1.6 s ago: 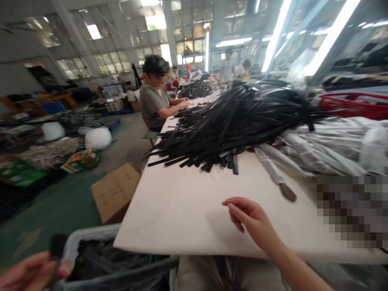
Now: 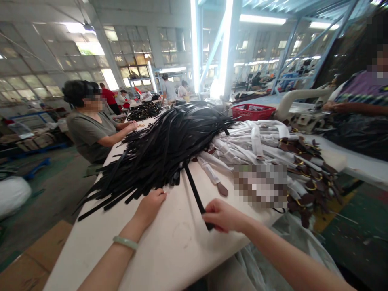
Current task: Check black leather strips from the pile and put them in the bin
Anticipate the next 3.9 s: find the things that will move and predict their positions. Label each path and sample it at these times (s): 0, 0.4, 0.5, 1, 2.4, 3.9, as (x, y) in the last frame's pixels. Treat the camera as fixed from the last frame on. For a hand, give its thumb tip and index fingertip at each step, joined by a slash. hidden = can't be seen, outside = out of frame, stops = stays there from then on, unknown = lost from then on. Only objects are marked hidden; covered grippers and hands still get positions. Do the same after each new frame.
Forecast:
black leather strip: (194, 188) (199, 210) (200, 218) (159, 228) (190, 218) (156, 257)

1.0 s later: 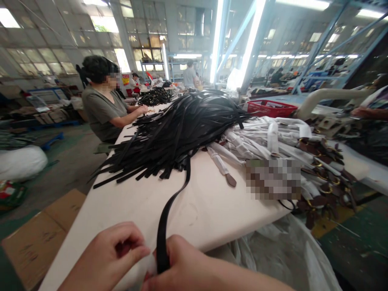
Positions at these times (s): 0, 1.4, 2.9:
black leather strip: (170, 202) (206, 195) (165, 226)
clear plastic sleeve: (137, 273) (156, 267) outside
left hand: (152, 243)/(145, 246) (160, 263)/(162, 223) (134, 290)/(135, 241)
right hand: outside (164, 241)/(174, 230) (151, 229)/(147, 239)

